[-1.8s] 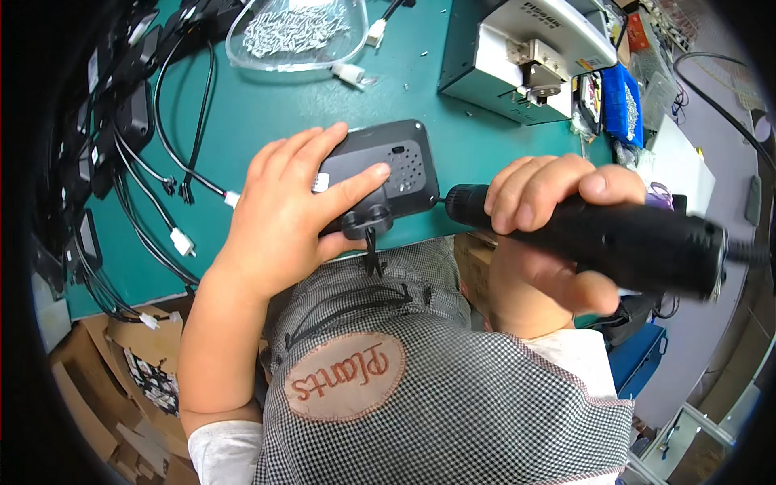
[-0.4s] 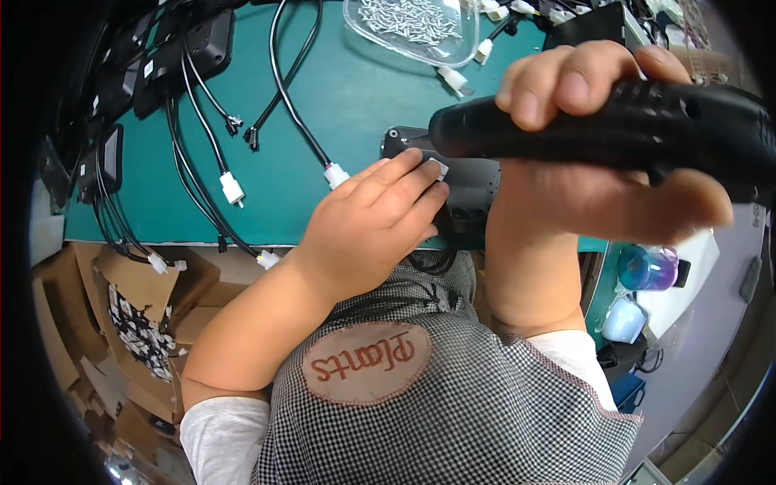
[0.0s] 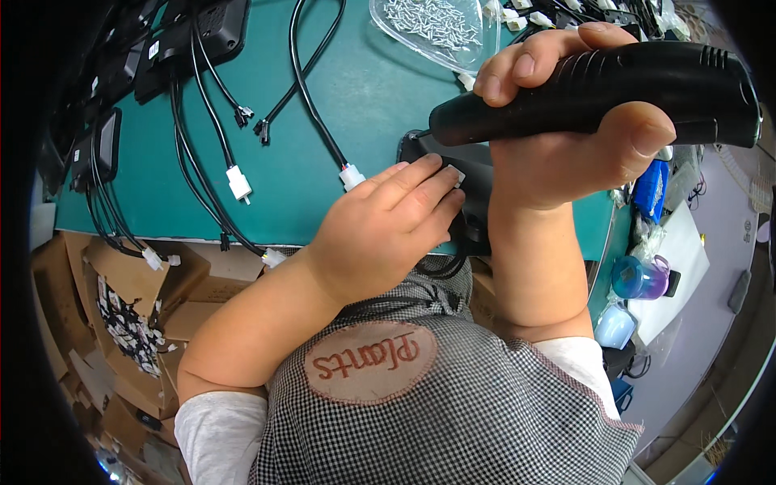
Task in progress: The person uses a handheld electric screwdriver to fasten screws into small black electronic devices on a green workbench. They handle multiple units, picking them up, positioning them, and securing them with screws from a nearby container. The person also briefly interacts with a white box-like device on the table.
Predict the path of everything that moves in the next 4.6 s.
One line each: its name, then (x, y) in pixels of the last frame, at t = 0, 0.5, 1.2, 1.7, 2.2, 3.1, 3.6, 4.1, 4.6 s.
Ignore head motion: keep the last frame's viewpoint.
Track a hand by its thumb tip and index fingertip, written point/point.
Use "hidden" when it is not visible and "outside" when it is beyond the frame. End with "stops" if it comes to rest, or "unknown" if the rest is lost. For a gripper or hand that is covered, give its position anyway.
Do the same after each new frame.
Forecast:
black electric screwdriver: (594, 97) (613, 111) (704, 198) (701, 188) (594, 294) (539, 269) (667, 291) (658, 225) (627, 207)
black electronic device with cables: (458, 184) (463, 184) (461, 182) (462, 183) (456, 181) (455, 178) (223, 241) (207, 357) hidden
left hand: (437, 235)/(456, 197) (440, 238)/(462, 198) (417, 230)/(442, 193) (416, 229)/(442, 191) (390, 210)/(439, 162) (415, 219)/(446, 164) (249, 285)/(179, 258) (212, 361)/(210, 383) (145, 129)/(125, 81)
right hand: (680, 189)/(596, 30) (643, 179)/(560, 27) (748, 233)/(724, 173) (744, 209)/(719, 157) (626, 414)/(676, 277) (576, 361)/(579, 207) (711, 380)/(740, 290) (725, 309)/(722, 190) (699, 266)/(677, 159)

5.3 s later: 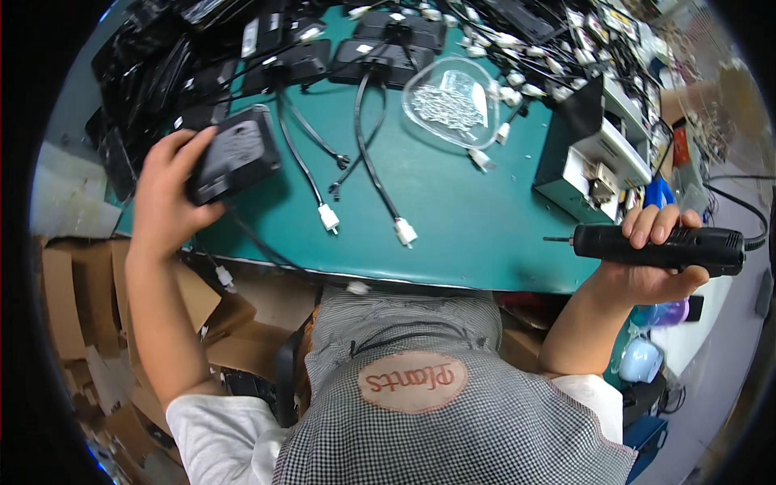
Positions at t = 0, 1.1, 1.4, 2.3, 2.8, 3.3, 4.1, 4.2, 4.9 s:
black electric screwdriver: (655, 246) (682, 234) (679, 241) (669, 270) (676, 267) (643, 241) (579, 262) (579, 260) (633, 255)
black electronic device with cables: (228, 158) (462, 228) (461, 229) (459, 229) (450, 226) (438, 200) stops
white and black screw feeder box: (597, 148) (597, 148) (597, 148) (597, 148) (597, 148) (597, 148) (554, 195) (558, 192) (601, 165)
left hand: (204, 204)/(207, 130) (438, 269)/(478, 212) (441, 267)/(479, 215) (440, 265)/(479, 213) (433, 263)/(473, 210) (451, 228)/(483, 173) (580, 195)/(579, 172) (559, 185)/(564, 168) (582, 157)/(602, 155)
right hand: (703, 296)/(689, 211) (712, 280)/(706, 208) (686, 280)/(693, 203) (667, 335)/(698, 245) (701, 337)/(713, 255) (659, 219)/(656, 215) (614, 237)/(608, 216) (611, 238)/(606, 217) (651, 244)/(648, 211)

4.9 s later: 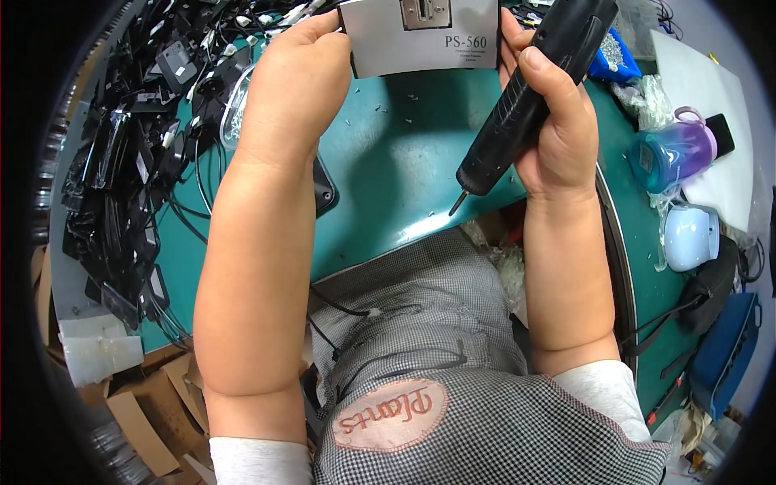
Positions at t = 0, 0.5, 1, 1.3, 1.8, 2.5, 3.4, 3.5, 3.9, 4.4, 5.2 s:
black electric screwdriver: (533, 91) (522, 66) (523, 54) (546, 54) (559, 74) (544, 68) (513, 53) (516, 53) (512, 50) (511, 49) (511, 63)
white and black screw feeder box: (421, 30) (419, 19) (400, 1) outside (477, 7) outside outside outside outside outside (410, 3)
small blue-handled screwdriver: hidden hidden hidden hidden hidden (84, 291) (397, 12) (411, 9) hidden hidden hidden
left hand: (348, 46)/(388, 20) (336, 34)/(358, 8) (256, 59)/(261, 38) (72, 267)/(71, 263) (89, 293)/(97, 302) (86, 296)/(83, 290) (392, 43)/(395, 20) (412, 44)/(423, 20) (431, 1)/outside outside (420, 24)/(423, 10)
right hand: (536, 51)/(504, 19) (503, 37)/(497, 2) (508, 18)/(521, 6) (534, 22)/(542, 18) (544, 33)/(566, 29) (504, 36)/(531, 26) (466, 37)/(497, 11) (468, 38)/(498, 11) (466, 40)/(493, 11) (465, 37)/(493, 10) (465, 47)/(490, 15)

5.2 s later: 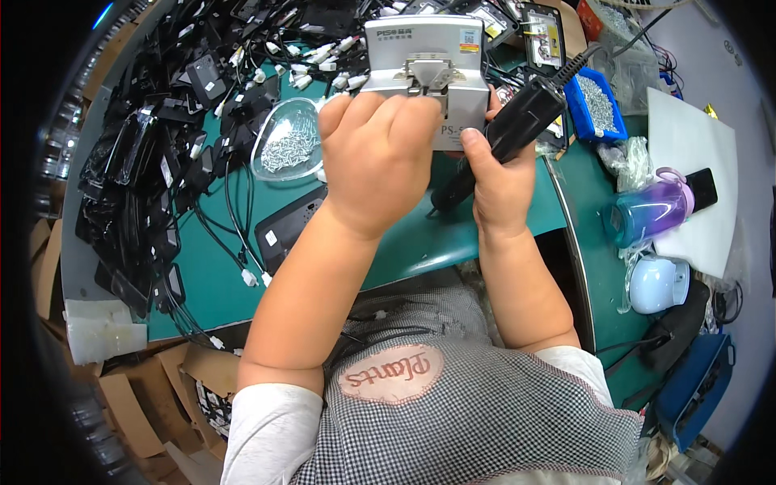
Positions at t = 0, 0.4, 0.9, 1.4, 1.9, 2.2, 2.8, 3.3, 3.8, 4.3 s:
black electric screwdriver: (501, 143) (506, 128) (503, 168) (514, 193) (586, 370) outside outside (579, 292) (592, 291) (609, 290)
white and black screw feeder box: (426, 75) (430, 81) (435, 105) (438, 114) stops
small blue-handled screwdriver: hidden (468, 191) (299, 188) (277, 228) (230, 255) (229, 269) (149, 289) (98, 312) (100, 295) hidden
left hand: (430, 116)/(433, 110) (460, 217)/(470, 204) (250, 199)/(271, 180) (232, 239)/(248, 223) (193, 270)/(203, 254) (196, 282)/(205, 266) (146, 311)/(144, 298) (102, 322)/(103, 317) (103, 303)/(105, 298) (115, 299)/(117, 289)
right hand: (464, 131)/(492, 94) (466, 119)/(493, 95) (476, 150)/(491, 124) (495, 178)/(510, 148) (618, 410)/(665, 343) outside unknown

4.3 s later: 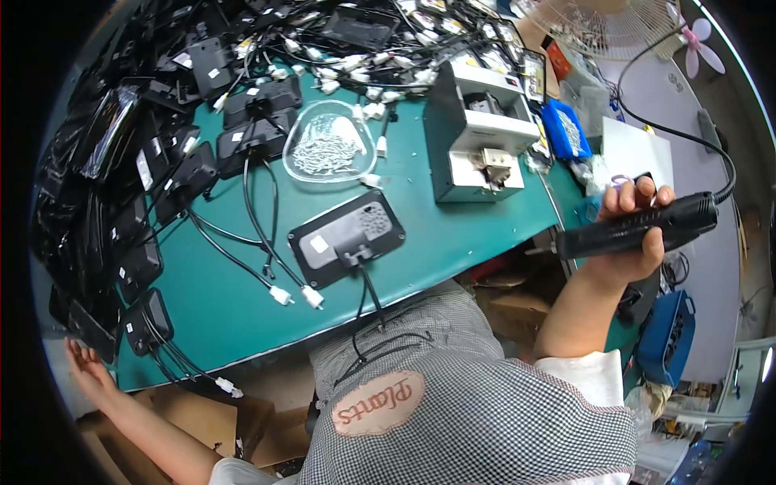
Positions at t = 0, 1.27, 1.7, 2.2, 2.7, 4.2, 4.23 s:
black electric screwdriver: (637, 227) (603, 195) (608, 183) (599, 170) (563, 168) (532, 206) (532, 206)
black electronic device with cables: (347, 238) (347, 238) (341, 243) (343, 241) (346, 239) (388, 234) (388, 234)
white and black screw feeder box: (481, 133) (481, 133) (481, 133) (481, 133) (481, 133) (470, 149) (470, 150)
left hand: (69, 349)/(69, 335) (361, 274)/(355, 236) (347, 278)/(346, 239) (348, 278)/(348, 239) (340, 276)/(346, 234) (457, 199)/(426, 167) (457, 198)/(427, 166)
right hand: (653, 241)/(663, 195) (642, 242)/(633, 167) (650, 228)/(634, 161) (646, 199)/(621, 140) (565, 152)/(563, 136) (525, 192)/(519, 178) (522, 193)/(519, 181)

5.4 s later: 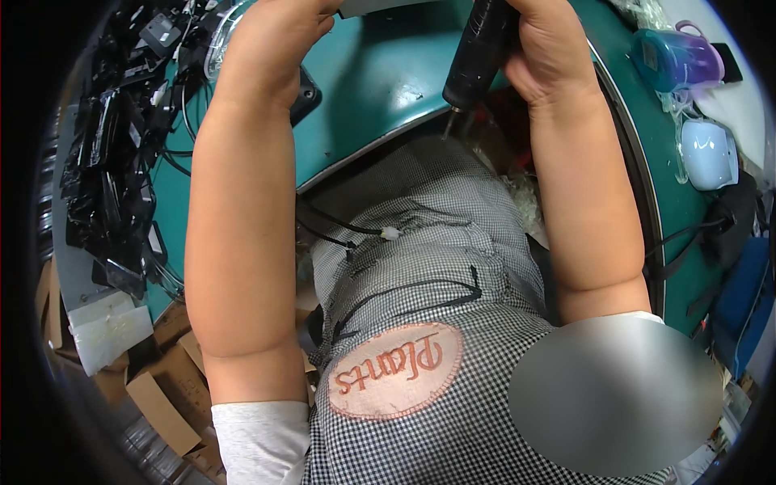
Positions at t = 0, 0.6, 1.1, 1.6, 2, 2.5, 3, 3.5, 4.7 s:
black electric screwdriver: (485, 36) (479, 16) outside outside outside outside (561, 50) outside (539, 1)
white and black screw feeder box: (394, 5) outside outside outside outside outside outside stops
left hand: (344, 4)/outside outside outside outside outside outside (389, 62)/(364, 31) (231, 104)/(239, 77) (221, 94)/(231, 64)
right hand: outside outside outside outside outside outside (543, 39)/(529, 12) outside outside

